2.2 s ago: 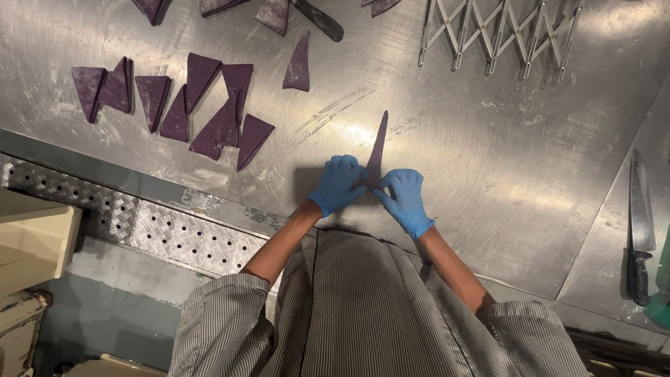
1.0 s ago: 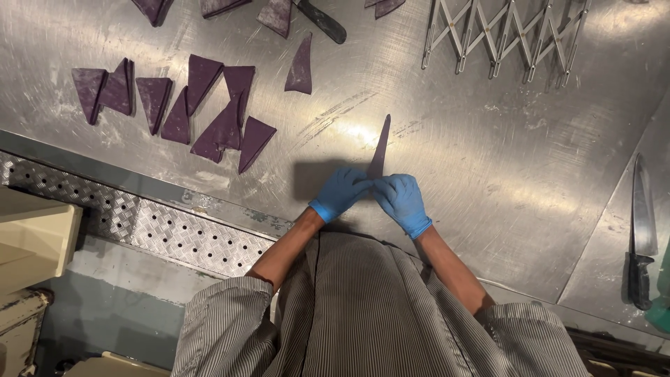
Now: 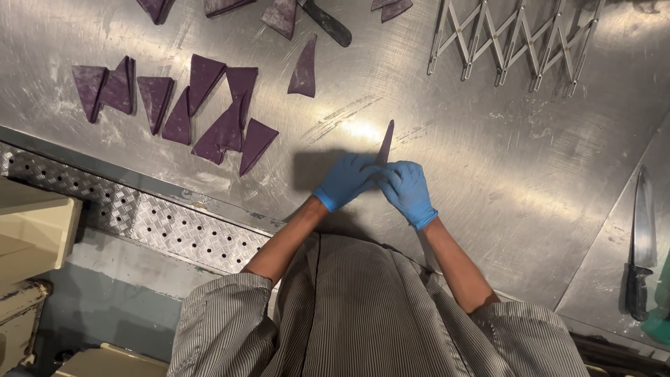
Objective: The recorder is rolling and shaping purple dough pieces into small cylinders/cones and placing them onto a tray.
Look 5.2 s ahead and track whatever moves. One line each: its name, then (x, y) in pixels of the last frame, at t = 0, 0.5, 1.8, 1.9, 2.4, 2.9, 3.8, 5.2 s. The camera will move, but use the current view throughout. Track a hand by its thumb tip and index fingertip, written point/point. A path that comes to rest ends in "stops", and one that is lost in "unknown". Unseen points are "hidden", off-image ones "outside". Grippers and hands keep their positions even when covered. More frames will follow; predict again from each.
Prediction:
purple dough piece: (382, 160) (388, 157) (474, 198) (499, 202) (605, 233) (603, 246) (654, 242) outside
left hand: (374, 182)/(377, 167) (388, 163)/(393, 155) (467, 209)/(477, 191) (499, 209)/(510, 198) (609, 239)/(618, 222) (616, 256)/(618, 239) (658, 241)/(663, 225) (547, 200)/(545, 193)
right hand: (380, 183)/(382, 171) (383, 171)/(392, 151) (475, 209)/(481, 176) (501, 212)/(505, 177) (608, 236)/(619, 201) (611, 251)/(622, 216) (651, 252)/(668, 226) outside

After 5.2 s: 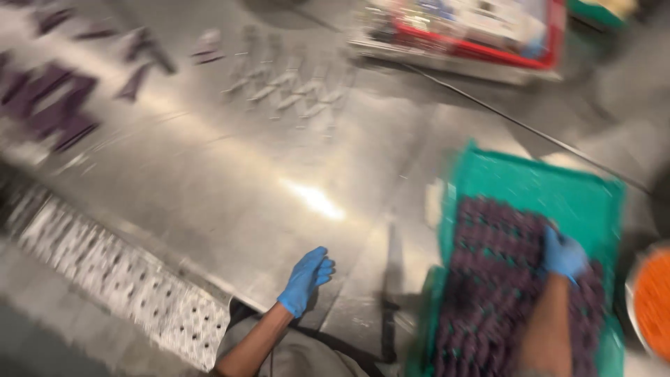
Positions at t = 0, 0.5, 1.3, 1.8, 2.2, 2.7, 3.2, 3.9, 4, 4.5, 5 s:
flour-dusted purple dough piece: (133, 84) (133, 84) (171, 149) (200, 216) (204, 220) (197, 228) (202, 217) (212, 203) (212, 197) (204, 203) (196, 215)
left hand: (316, 254)/(324, 250) (163, 172)/(156, 163) (178, 150)/(181, 147) (195, 224)/(202, 213) (201, 227)/(214, 217) (205, 247)/(213, 236) (204, 267)/(214, 242) (209, 271)/(219, 240) (208, 272)/(219, 239) (200, 267)/(210, 235) (194, 241)/(202, 218)

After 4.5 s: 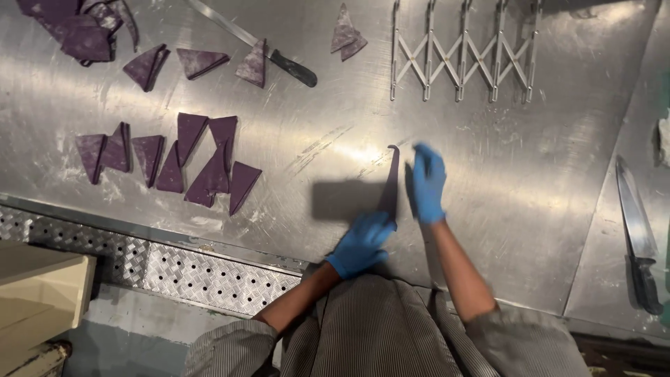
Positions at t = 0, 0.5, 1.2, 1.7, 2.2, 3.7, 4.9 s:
flour-dusted purple dough piece: (389, 194) (388, 208) (385, 204) (383, 206) (382, 203) (387, 192) (408, 205)
left hand: (386, 255)/(390, 222) (370, 230)/(375, 206) (373, 224)/(368, 219) (365, 232)/(367, 221) (376, 226)/(372, 220) (381, 211)/(382, 200) (397, 203)/(410, 197)
right hand: (411, 160)/(415, 147) (394, 237)/(402, 214) (387, 227)/(392, 222) (395, 235)/(395, 224) (383, 227)/(389, 220) (387, 214)/(389, 204) (410, 208)/(414, 179)

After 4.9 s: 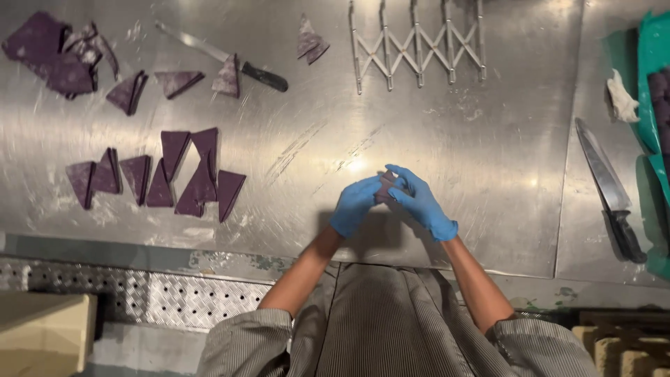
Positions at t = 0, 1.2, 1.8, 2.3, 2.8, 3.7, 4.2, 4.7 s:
flour-dusted purple dough piece: (386, 186) (594, 211) (622, 212) (619, 204) (616, 194) outside hidden hidden
purple dough triangle: (229, 191) (229, 191) (229, 191) (229, 191) (229, 191) (229, 191) (229, 191) (255, 198)
left hand: (377, 188)/(389, 180) (592, 225)/(597, 207) (624, 222)/(621, 201) (618, 211)/(614, 190) (617, 190)/(589, 166) (553, 213)/(553, 217) (402, 211)/(407, 219) (255, 191)/(253, 178)
right hand: (390, 190)/(390, 163) (599, 225)/(600, 191) (633, 220)/(628, 186) (631, 210)/(623, 177) (617, 202)/(609, 185) outside unknown

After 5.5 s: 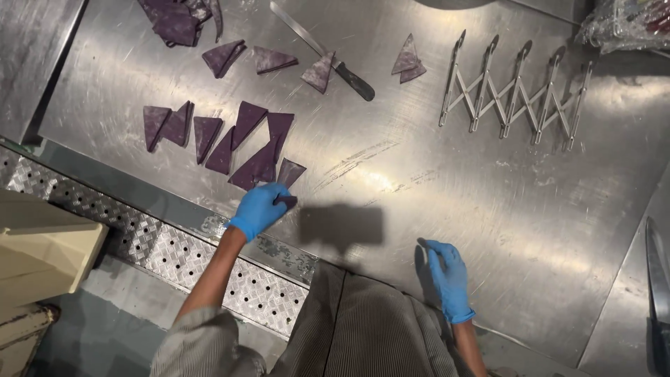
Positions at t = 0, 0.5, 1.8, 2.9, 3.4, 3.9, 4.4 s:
purple dough triangle: (285, 201) (407, 223) (402, 240) (384, 206) (400, 188) (376, 206) (375, 202)
left hand: (286, 202)/(287, 200) (397, 237)/(399, 223) (389, 244)/(401, 243) (377, 253)/(375, 229) (388, 224)/(379, 198) (373, 225)/(370, 226) (388, 256)/(382, 218)
right hand: (428, 251)/(425, 241) (420, 218)/(403, 210) (409, 219)/(391, 218) (390, 187)/(382, 185) (406, 171)/(397, 170) (383, 192)/(375, 191) (378, 189)/(370, 189)

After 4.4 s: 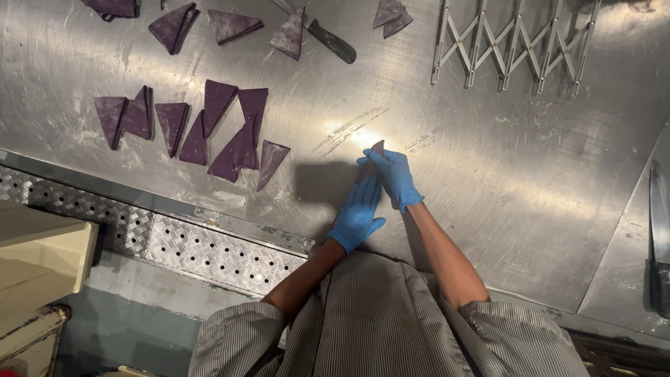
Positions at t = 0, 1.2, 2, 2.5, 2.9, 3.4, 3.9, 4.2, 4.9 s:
left hand: (387, 220)/(378, 183) (358, 193)/(358, 168) (357, 183)/(360, 176) (354, 195)/(356, 181) (363, 195)/(360, 181) (364, 186)/(359, 180) (366, 186)/(364, 176) (362, 185)/(366, 175) (364, 182)/(366, 169)
right hand: (372, 153)/(364, 153) (375, 202)/(381, 179) (377, 189)/(379, 181) (380, 201)/(380, 188) (371, 199)/(376, 186) (369, 187)/(379, 175) (374, 189)/(373, 180) (372, 190)/(374, 178) (371, 184)/(372, 171)

